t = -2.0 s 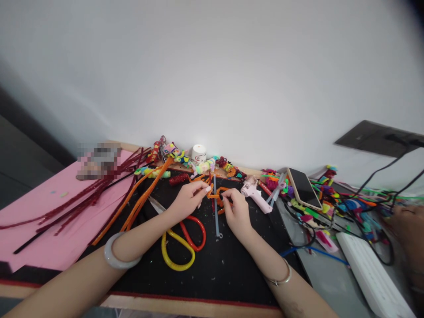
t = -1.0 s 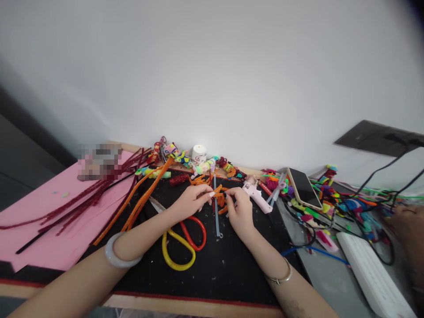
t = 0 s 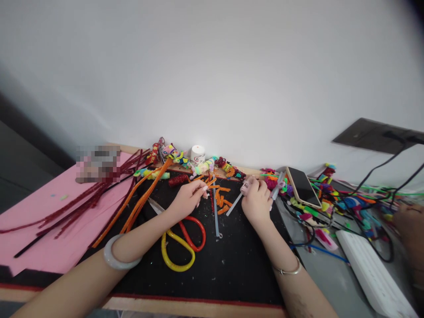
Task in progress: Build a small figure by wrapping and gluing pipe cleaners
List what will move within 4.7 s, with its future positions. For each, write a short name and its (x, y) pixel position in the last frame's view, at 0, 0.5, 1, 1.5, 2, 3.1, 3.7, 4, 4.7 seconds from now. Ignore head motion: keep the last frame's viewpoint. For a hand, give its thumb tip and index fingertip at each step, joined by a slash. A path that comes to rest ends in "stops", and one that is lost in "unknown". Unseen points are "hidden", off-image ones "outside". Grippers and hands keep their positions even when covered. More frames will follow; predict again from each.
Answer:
pale pink hot glue gun: (250, 187) (250, 186) (252, 180) (242, 185) (231, 191) stops
right hand: (248, 194)/(252, 180) (250, 194)/(256, 191) (250, 185)/(256, 178) (233, 192)/(235, 198) (223, 200)/(228, 207) stops

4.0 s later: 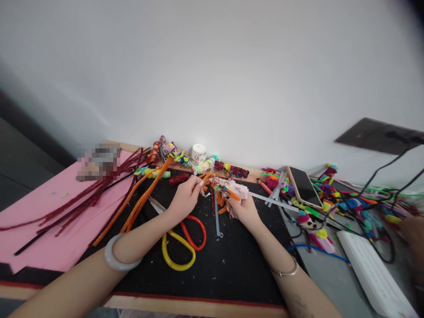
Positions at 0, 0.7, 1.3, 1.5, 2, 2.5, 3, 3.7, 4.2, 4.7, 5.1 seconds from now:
pale pink hot glue gun: (233, 189) (234, 189) (235, 188) (235, 188) (236, 188) (236, 188) (247, 183) (252, 183) (250, 185) (257, 192) (257, 192)
orange pipe cleaner figure part: (207, 178) (206, 177) (206, 177) (207, 177) (207, 177) (207, 177) (206, 177) (206, 177) (208, 179) (216, 193) (219, 196)
left hand: (202, 183)/(202, 192) (202, 182)/(202, 191) (202, 182)/(202, 191) (202, 182)/(202, 191) (202, 182)/(202, 191) (202, 182)/(202, 191) (202, 182)/(201, 191) (203, 182)/(201, 191) (204, 184)/(204, 192) (213, 196)/(210, 204) (214, 199)/(212, 207)
right hand: (226, 198)/(229, 205) (226, 197)/(231, 208) (228, 196)/(230, 205) (228, 196)/(230, 206) (229, 196)/(231, 207) (229, 195)/(231, 205) (240, 187)/(240, 190) (256, 193)/(260, 187) (258, 193)/(262, 183) (224, 200)/(221, 185) (225, 199)/(220, 192)

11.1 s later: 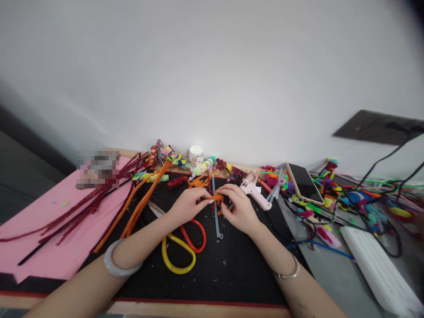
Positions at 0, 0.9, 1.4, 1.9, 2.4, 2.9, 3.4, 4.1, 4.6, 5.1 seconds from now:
orange pipe cleaner figure part: (217, 198) (218, 198) (218, 198) (217, 198) (216, 194) (206, 180) (218, 192) (216, 196) stops
left hand: (212, 201)/(212, 202) (213, 200)/(211, 203) (212, 200)/(211, 202) (213, 200)/(210, 203) (210, 197)/(210, 200) (200, 186)/(200, 186) (210, 197)/(211, 197) (212, 200)/(214, 200) stops
right hand: (224, 202)/(218, 193) (232, 193)/(232, 201) (235, 191)/(236, 200) (238, 190)/(239, 197) (238, 189)/(242, 202) (233, 192)/(236, 200) (226, 197)/(224, 188) (224, 199)/(219, 197) stops

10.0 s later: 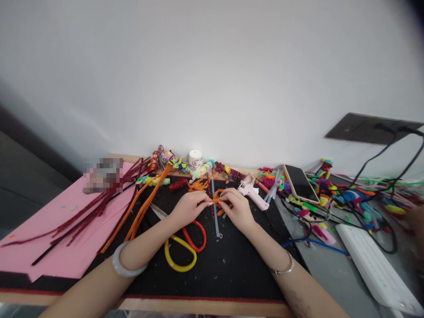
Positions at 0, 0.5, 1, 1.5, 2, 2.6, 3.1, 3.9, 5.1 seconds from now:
orange pipe cleaner figure part: (216, 200) (216, 199) (221, 190) stops
short orange pipe cleaner piece: hidden hidden hidden (200, 191) (203, 195) (203, 200) (213, 201) (212, 200) (213, 192)
left hand: (211, 202)/(211, 206) (211, 202)/(210, 205) (208, 197)/(210, 195) (201, 194)/(200, 190) (205, 194)/(204, 196) (198, 191)/(198, 190) (210, 202)/(210, 203) (208, 195)/(208, 194) (208, 195)/(210, 199)
right hand: (221, 201)/(219, 203) (221, 201)/(219, 201) (226, 196)/(224, 195) (222, 199)/(225, 199) (228, 194)/(225, 196) (230, 195)/(225, 195) (220, 202)/(215, 201) (221, 201)/(216, 201) (227, 197)/(221, 192)

